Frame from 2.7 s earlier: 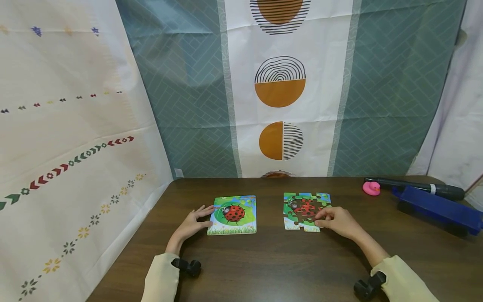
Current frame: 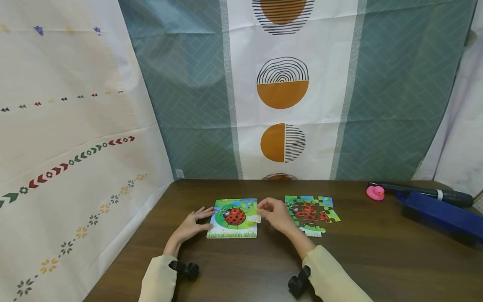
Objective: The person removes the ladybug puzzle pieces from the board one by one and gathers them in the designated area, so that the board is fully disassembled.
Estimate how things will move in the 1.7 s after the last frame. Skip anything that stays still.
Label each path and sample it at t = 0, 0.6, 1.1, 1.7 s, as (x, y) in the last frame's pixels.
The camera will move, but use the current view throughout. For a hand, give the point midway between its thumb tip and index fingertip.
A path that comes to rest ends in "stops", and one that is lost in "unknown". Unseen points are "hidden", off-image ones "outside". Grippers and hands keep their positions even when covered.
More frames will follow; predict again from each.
white and green grass corner puzzle piece: (254, 218) (328, 214) (342, 230) (336, 231)
right hand: (256, 211) (327, 204) (340, 219) (334, 224)

